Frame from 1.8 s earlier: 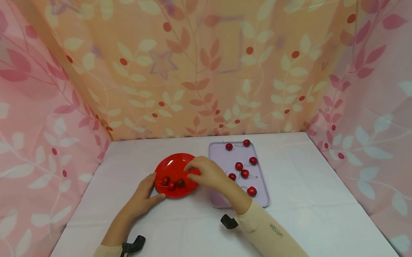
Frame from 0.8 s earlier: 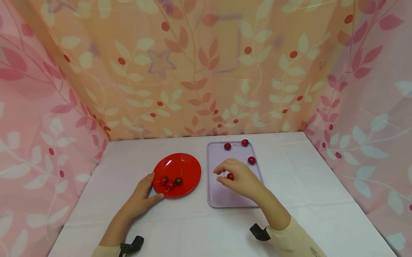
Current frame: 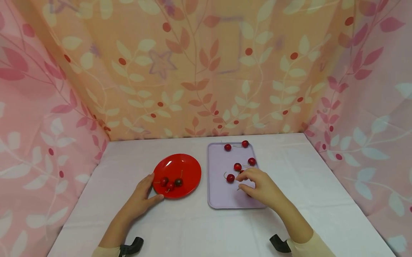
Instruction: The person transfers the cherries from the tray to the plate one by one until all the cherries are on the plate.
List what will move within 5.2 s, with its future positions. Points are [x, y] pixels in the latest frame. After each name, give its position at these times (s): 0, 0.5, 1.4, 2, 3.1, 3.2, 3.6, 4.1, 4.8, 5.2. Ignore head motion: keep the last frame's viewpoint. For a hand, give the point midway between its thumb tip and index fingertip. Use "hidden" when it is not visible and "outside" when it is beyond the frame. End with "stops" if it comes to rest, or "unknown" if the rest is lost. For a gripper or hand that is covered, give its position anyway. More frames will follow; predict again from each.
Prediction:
red cherry: [250, 191] [250, 191] [250, 191] [248, 189] [246, 189] [246, 189] [243, 190] [235, 188] [211, 178] [196, 176]
right hand: [237, 186] [241, 188] [240, 190] [239, 192] [247, 186] [247, 185] [245, 185] [235, 184] [212, 173] [196, 170]

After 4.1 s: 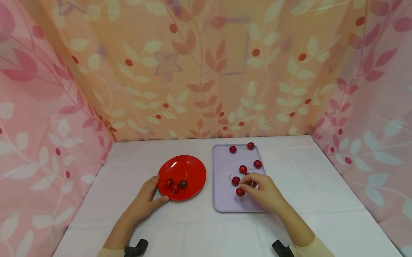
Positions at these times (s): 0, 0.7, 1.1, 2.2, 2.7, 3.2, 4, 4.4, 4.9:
red cherry: [240, 191] [216, 180] [202, 178] [191, 181] [191, 182] stops
right hand: [240, 187] [217, 175] [201, 172] [186, 176] [190, 178] [199, 177] [224, 186] [238, 179] [249, 173]

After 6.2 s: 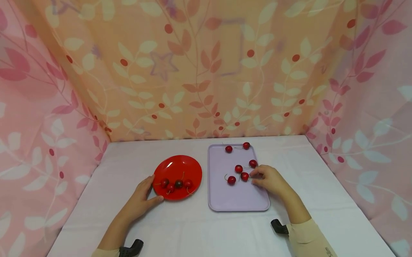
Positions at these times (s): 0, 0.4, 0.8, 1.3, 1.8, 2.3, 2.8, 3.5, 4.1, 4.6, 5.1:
red cherry: [245, 176] [244, 177] [251, 178] [255, 178] [253, 177] [248, 174] [231, 167] [199, 165] [190, 170] [187, 176] [187, 176]
right hand: [251, 180] [252, 180] [254, 175] [255, 174] [254, 173] [249, 169] [231, 162] [196, 160] [186, 166] [183, 172] [186, 171]

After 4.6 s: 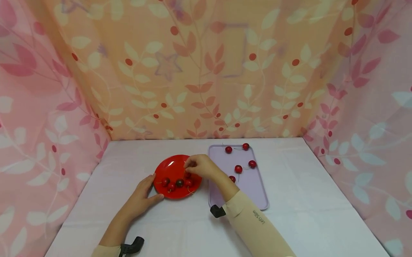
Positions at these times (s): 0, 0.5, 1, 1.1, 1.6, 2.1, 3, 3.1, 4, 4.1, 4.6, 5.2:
right hand: [184, 171] [187, 170] [198, 164] [201, 162] [222, 163] [235, 171] [239, 179] [239, 179] [244, 181] [244, 180] [244, 174] [241, 172]

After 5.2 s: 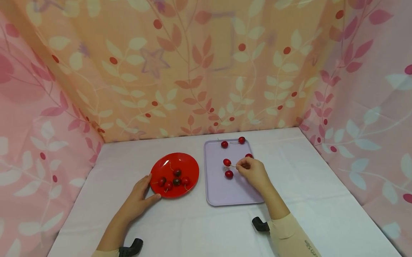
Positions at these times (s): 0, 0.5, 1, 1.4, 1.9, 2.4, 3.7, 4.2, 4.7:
red cherry: [227, 162] [225, 167] [220, 165] [212, 164] [197, 164] [187, 161] [180, 166] [174, 165] [174, 165]
right hand: [237, 168] [232, 165] [225, 162] [216, 160] [198, 158] [187, 155] [178, 162] [184, 156] [198, 152]

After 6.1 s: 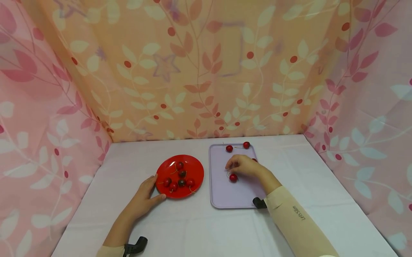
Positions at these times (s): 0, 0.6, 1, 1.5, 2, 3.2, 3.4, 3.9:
red cherry: [233, 178] [229, 180] [225, 174] [228, 171] [224, 176] [207, 172] [201, 166] [193, 167]
right hand: [228, 171] [228, 173] [229, 169] [228, 169] [222, 172] [205, 166] [201, 162] [189, 163]

